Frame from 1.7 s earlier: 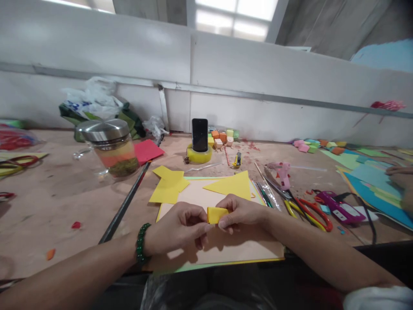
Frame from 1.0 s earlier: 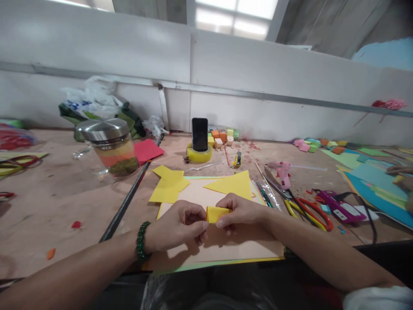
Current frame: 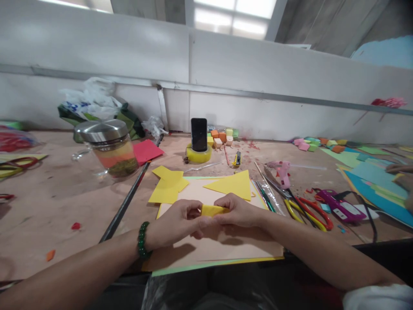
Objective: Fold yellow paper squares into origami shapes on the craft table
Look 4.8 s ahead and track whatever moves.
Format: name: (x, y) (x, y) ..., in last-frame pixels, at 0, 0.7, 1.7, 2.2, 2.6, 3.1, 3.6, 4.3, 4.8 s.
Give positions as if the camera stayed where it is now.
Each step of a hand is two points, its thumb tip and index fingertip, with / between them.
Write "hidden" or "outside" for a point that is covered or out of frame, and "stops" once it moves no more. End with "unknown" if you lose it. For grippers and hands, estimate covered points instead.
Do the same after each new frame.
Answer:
folded yellow origami paper: (212, 211) (216, 207) (215, 194) (210, 188) (210, 199) (205, 203) (206, 205) (205, 207) (213, 208)
left hand: (218, 222)/(201, 225) (219, 218)/(207, 224) (219, 208)/(210, 211) (215, 201)/(207, 206) (218, 208)/(210, 214) (215, 203)/(210, 214) (218, 208)/(210, 216) (220, 211)/(210, 222) (207, 218)/(212, 215)
right hand: (209, 223)/(221, 224) (215, 216)/(214, 210) (218, 200)/(220, 199) (236, 169)/(235, 176) (219, 196)/(226, 189) (217, 202)/(222, 196) (216, 199)/(222, 195) (214, 203)/(220, 197) (221, 202)/(219, 194)

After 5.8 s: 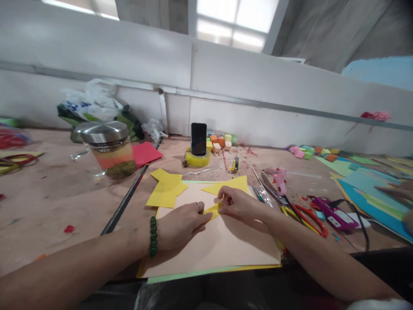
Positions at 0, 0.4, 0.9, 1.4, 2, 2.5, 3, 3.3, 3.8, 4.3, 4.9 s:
folded yellow origami paper: (212, 211) (207, 214) (213, 212) (213, 212) (209, 216) (206, 219) (205, 220) (205, 218) (204, 216) (206, 194) (207, 202)
left hand: (205, 223)/(207, 226) (206, 222)/(207, 224) (208, 223)/(204, 225) (206, 224)/(206, 227) (198, 235)/(204, 233) (200, 243)/(201, 239) (200, 245)/(200, 242) (198, 245)/(200, 244) (200, 245)/(201, 243) (206, 201)/(202, 179) (201, 215)/(205, 214)
right hand: (221, 210)/(218, 201) (209, 209)/(220, 213) (217, 205)/(228, 209) (214, 208)/(218, 207) (206, 210)/(211, 211) (200, 214)/(211, 209) (198, 217)/(211, 219) (198, 215)/(210, 218) (210, 220)/(206, 209) (203, 198)/(208, 199) (210, 205)/(209, 191)

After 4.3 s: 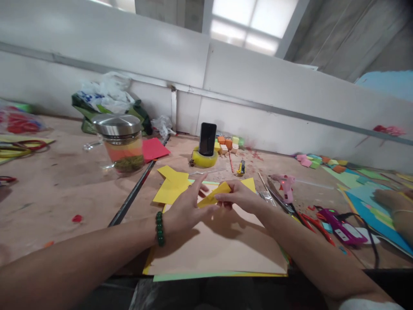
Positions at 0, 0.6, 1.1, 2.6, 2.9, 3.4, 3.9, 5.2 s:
folded yellow origami paper: (215, 195) (213, 203) (215, 206) (213, 205) (214, 205) (210, 210) (210, 209) (207, 204)
left hand: (215, 202)/(212, 180) (207, 216)/(211, 215) (209, 219)/(207, 222) (207, 219)/(208, 222) (208, 219)/(208, 223) (199, 228)/(205, 228) (191, 238)/(205, 226) (202, 210)/(208, 202)
right hand: (213, 200)/(216, 201) (216, 207)/(215, 192) (220, 204)/(216, 192) (218, 203)/(217, 193) (216, 201)/(216, 193) (212, 200)/(215, 191) (211, 194)/(218, 195) (218, 197)/(213, 197)

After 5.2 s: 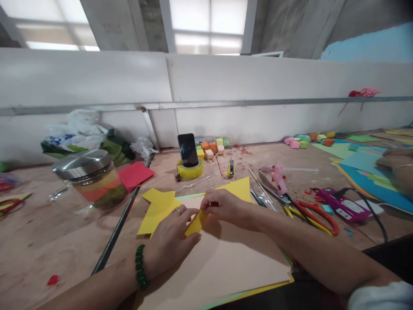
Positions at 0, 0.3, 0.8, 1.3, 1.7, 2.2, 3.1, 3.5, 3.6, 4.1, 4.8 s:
folded yellow origami paper: (196, 222) (198, 213) (195, 217) (195, 217) (194, 214) (198, 212) (207, 214) (200, 213) stops
left hand: (193, 229)/(198, 218) (195, 229)/(196, 233) (194, 247)/(192, 251) (188, 219)/(189, 214) (191, 211)/(192, 202) (202, 219)/(199, 233) (199, 236)/(200, 234) (199, 243)/(198, 234) (199, 243)/(197, 236) (196, 235)/(193, 241) (192, 232)/(191, 243)
right hand: (206, 210)/(201, 212) (212, 214)/(207, 219) (212, 217)/(208, 214) (206, 210)/(205, 208) (203, 209)/(197, 194) (198, 209)/(195, 189) (207, 199)/(203, 198) (204, 222)/(207, 219) (205, 223)/(207, 219) (219, 222)/(221, 213) (217, 231)/(208, 232)

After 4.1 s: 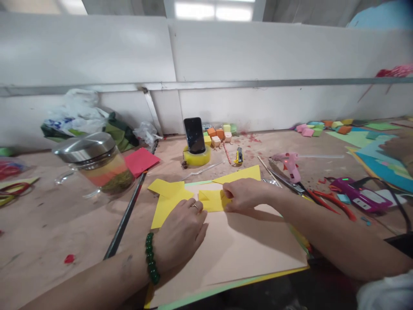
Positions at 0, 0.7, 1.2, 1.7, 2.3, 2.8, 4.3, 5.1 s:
folded yellow origami paper: (214, 201) (212, 199) (214, 200) (207, 183) (196, 190) (196, 192) (204, 206) (198, 189)
left hand: (206, 221)/(202, 226) (202, 218)/(200, 228) (200, 215)/(199, 226) (199, 196)/(198, 183) (193, 187)/(196, 191) (199, 195)/(199, 178) (197, 197)/(194, 198) (188, 187)/(186, 185)
right hand: (229, 208)/(230, 200) (227, 217)/(218, 218) (238, 203)/(235, 208) (207, 184)/(213, 184) (198, 185)/(199, 165) (198, 182)/(199, 178) (202, 200)/(190, 188) (200, 182)/(199, 176)

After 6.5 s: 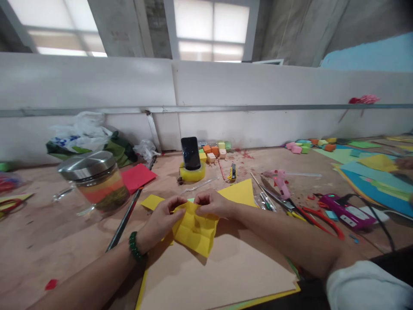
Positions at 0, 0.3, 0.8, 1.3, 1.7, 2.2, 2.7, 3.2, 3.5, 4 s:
folded yellow origami paper: (196, 229) (195, 226) (195, 224) (196, 225) (195, 226) (190, 197) (190, 211) (192, 212) (191, 217) (191, 225)
left hand: (190, 211)/(187, 206) (192, 211)/(185, 206) (191, 208)/(178, 207) (189, 210)/(182, 206) (189, 210)/(183, 205) (177, 189)/(172, 182) (193, 212)/(191, 212) (180, 219)/(190, 208) (182, 215)/(188, 207) (186, 218)/(184, 210)
right hand: (197, 214)/(197, 211) (197, 212)/(196, 208) (196, 210)/(197, 207) (196, 211)/(198, 208) (196, 211)/(197, 208) (197, 194)/(198, 191) (195, 198)/(194, 190) (197, 198)/(196, 195) (197, 202)/(195, 200) (201, 207)/(199, 203)

